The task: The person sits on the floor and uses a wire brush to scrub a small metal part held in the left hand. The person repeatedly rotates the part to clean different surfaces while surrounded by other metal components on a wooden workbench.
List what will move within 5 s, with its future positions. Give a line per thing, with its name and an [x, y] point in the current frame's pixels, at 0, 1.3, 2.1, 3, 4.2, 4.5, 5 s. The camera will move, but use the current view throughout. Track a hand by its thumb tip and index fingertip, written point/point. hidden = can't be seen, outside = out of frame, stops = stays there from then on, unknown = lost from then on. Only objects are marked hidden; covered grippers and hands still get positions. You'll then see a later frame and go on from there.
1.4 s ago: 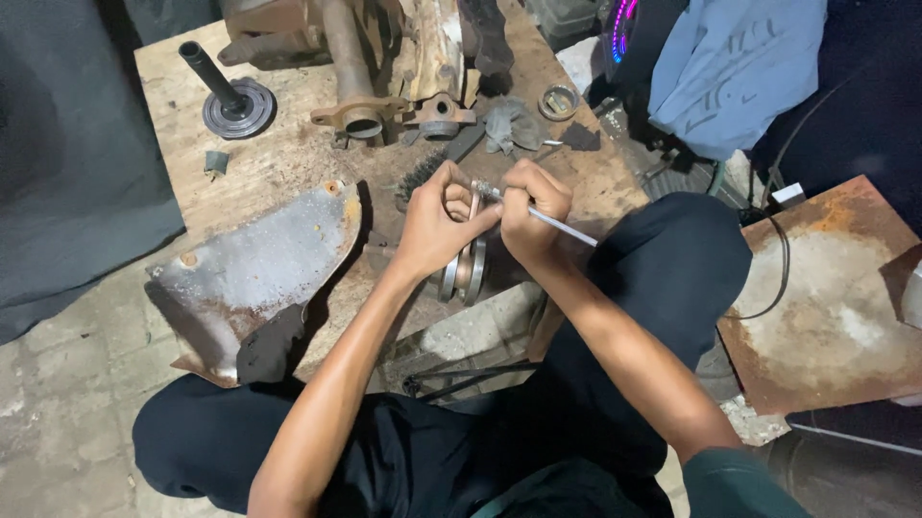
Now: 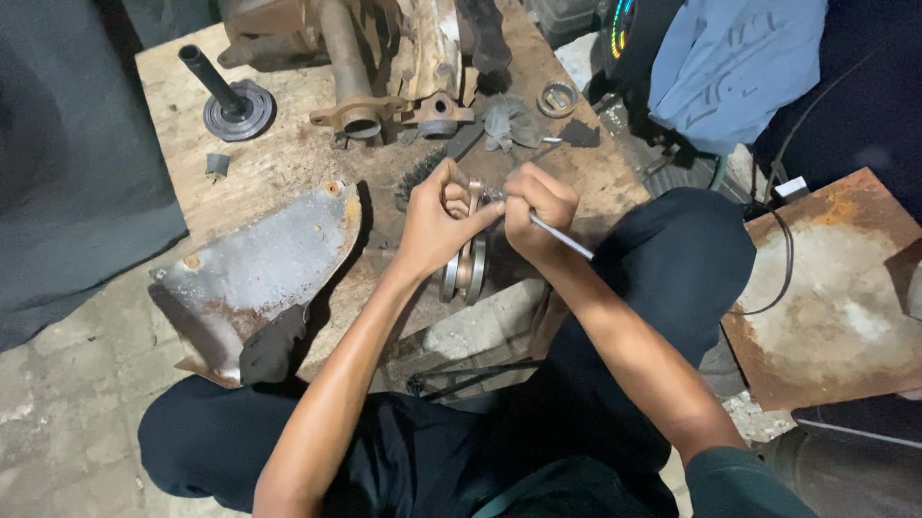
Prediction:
small wire brush with silver handle: [539, 222] [547, 195] [543, 201] [552, 205] [551, 220] [555, 224] [548, 214]
right hand: [514, 180]/[504, 204] [522, 168]/[511, 184] [512, 178]/[499, 194] [534, 171]/[518, 183] [522, 176]/[518, 198] [523, 181]/[519, 202] [520, 172]/[515, 198]

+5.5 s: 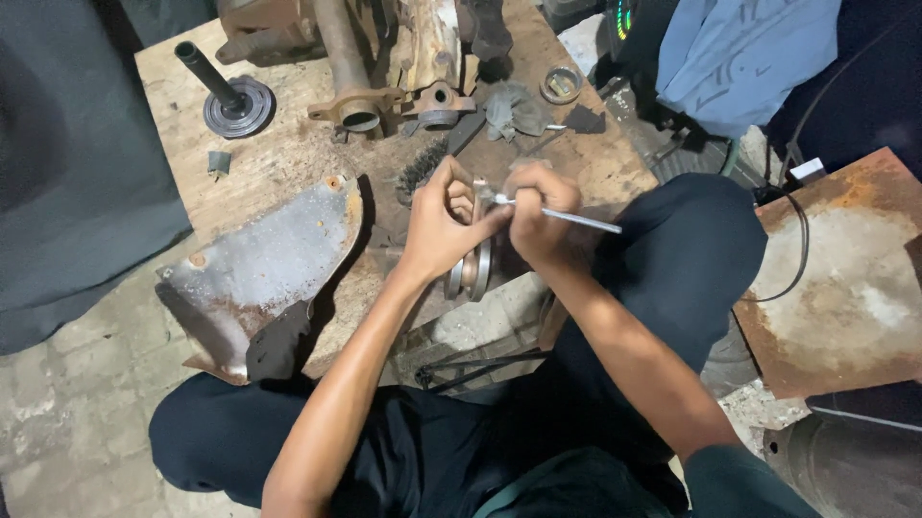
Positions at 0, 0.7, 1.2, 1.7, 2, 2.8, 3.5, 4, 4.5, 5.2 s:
small wire brush with silver handle: [553, 213] [555, 209] [554, 213] [557, 207] [551, 205] [539, 225] [535, 215] [536, 226] [534, 221] [539, 227]
left hand: [510, 212]/[473, 191] [501, 192]/[470, 192] [504, 193]/[472, 195] [498, 189]/[467, 191] [500, 187]/[471, 192] [502, 204]/[471, 187] [492, 204]/[473, 188] [493, 202]/[470, 187] [492, 203]/[471, 186] [465, 206]/[470, 193]

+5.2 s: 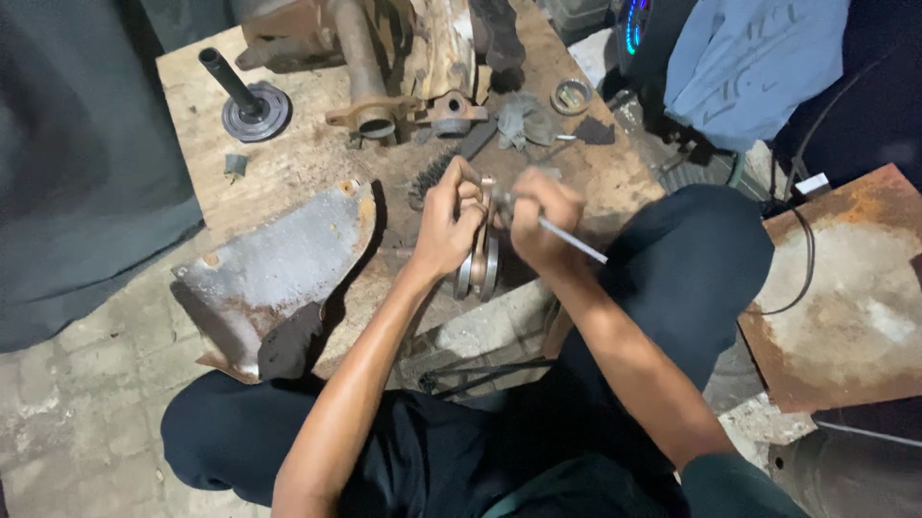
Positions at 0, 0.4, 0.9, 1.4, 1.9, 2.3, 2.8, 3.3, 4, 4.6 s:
metal crankshaft with connecting rod: [478, 260] [482, 258] [482, 253] [466, 236] [455, 236] [480, 240] [478, 246] [475, 252] stops
small wire brush with silver handle: [549, 227] [546, 230] [576, 201] [567, 136] [544, 168] [565, 165] [548, 198] [544, 199] [542, 220] [535, 229]
left hand: [476, 206]/[482, 194] [479, 205]/[486, 195] [474, 179]/[486, 190] [454, 159]/[459, 169] [438, 154]/[443, 170] [476, 160]/[484, 171] [479, 200]/[490, 179] [487, 217]/[486, 183] [489, 219]/[489, 188] [496, 216]/[494, 181]
right hand: [527, 190]/[517, 206] [523, 196]/[510, 214] [548, 159]/[538, 154] [526, 127]/[527, 156] [537, 127]/[505, 162] [575, 126]/[533, 167] [522, 192]/[517, 180] [516, 192]/[522, 176] [508, 213]/[515, 220] [504, 218]/[500, 223]

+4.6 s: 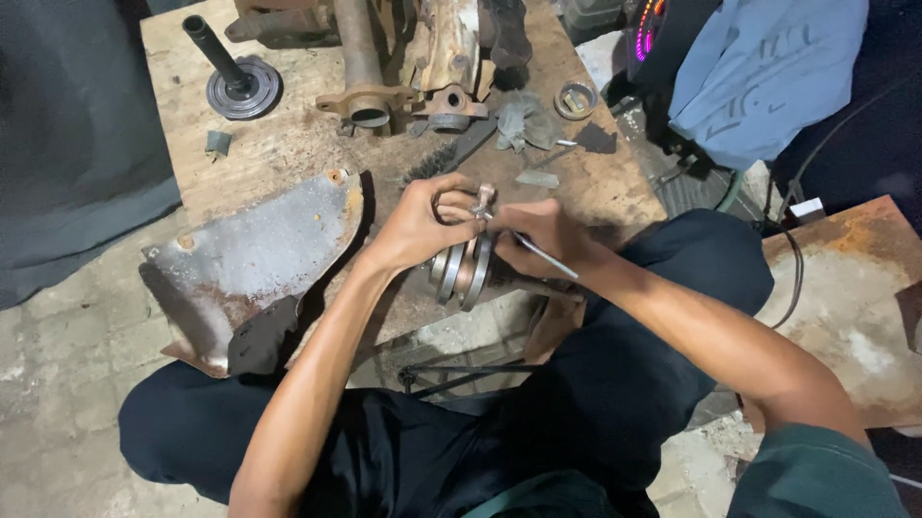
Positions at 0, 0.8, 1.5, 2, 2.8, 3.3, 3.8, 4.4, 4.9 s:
small wire brush with silver handle: [527, 245] [535, 216] [539, 244] [534, 257] [531, 256] [535, 238] [538, 244] [542, 226] [571, 202]
right hand: [496, 231]/[492, 236] [507, 199]/[502, 211] [514, 231]/[510, 234] [504, 247]/[505, 246] [500, 238]/[498, 250] [503, 228]/[502, 230] [502, 236]/[509, 236] [509, 209]/[507, 219] [545, 174]/[532, 173]

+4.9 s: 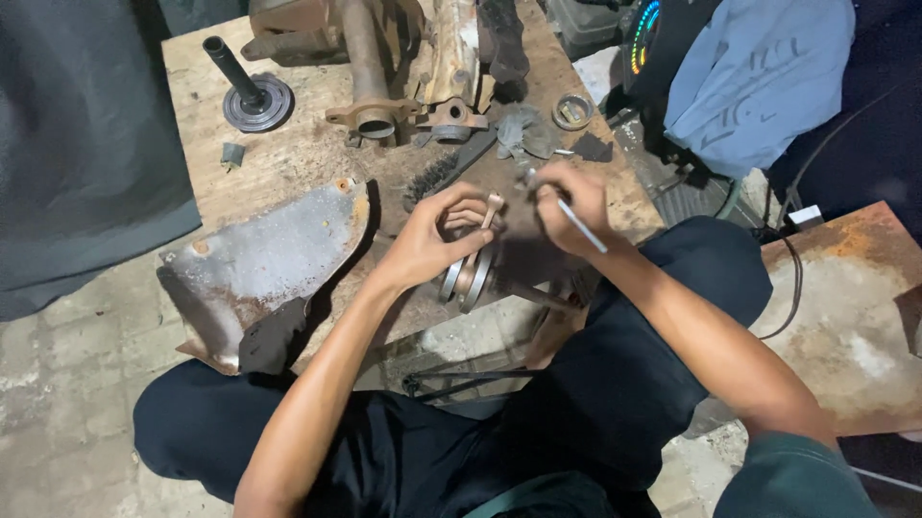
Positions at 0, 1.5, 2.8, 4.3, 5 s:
small wire brush with silver handle: [566, 210] [560, 255] [546, 271] [549, 278] [564, 253]
left hand: [493, 234]/[498, 205] [508, 243]/[484, 222] [506, 239]/[492, 226] stops
right hand: [541, 183]/[528, 182] [516, 211]/[514, 241] [523, 217]/[507, 242] [515, 228]/[501, 250] [538, 208]/[522, 227]

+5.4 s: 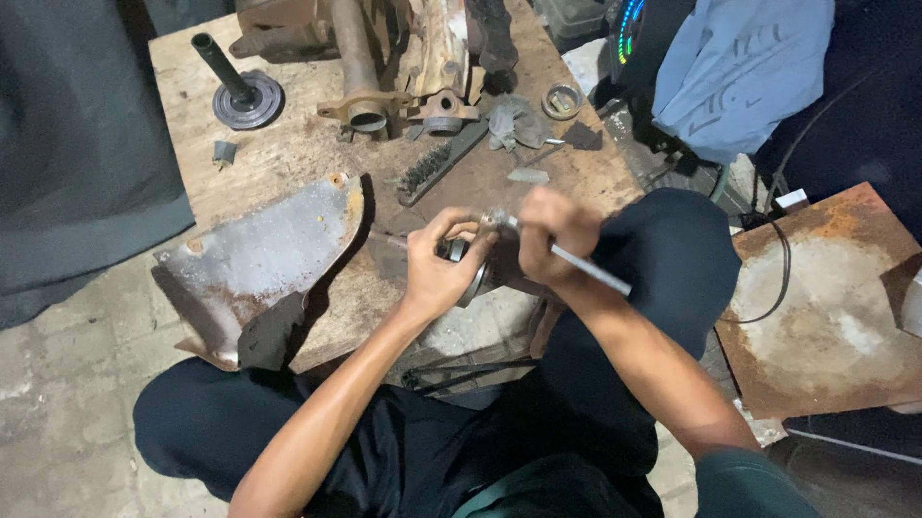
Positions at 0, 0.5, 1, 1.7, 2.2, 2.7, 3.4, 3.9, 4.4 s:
small wire brush with silver handle: [559, 253] [546, 286] [563, 240] [559, 258] [554, 252] [556, 263] [554, 268] [559, 258] [557, 258]
left hand: [491, 231]/[488, 220] [478, 227]/[487, 220] [476, 225]/[486, 218] stops
right hand: [528, 203]/[515, 217] [506, 250]/[498, 263] [549, 190]/[539, 190] [511, 216]/[502, 240] [516, 201]/[509, 227] [518, 204]/[508, 230] [506, 227]/[503, 248] [517, 208]/[511, 229] [514, 208]/[511, 231]

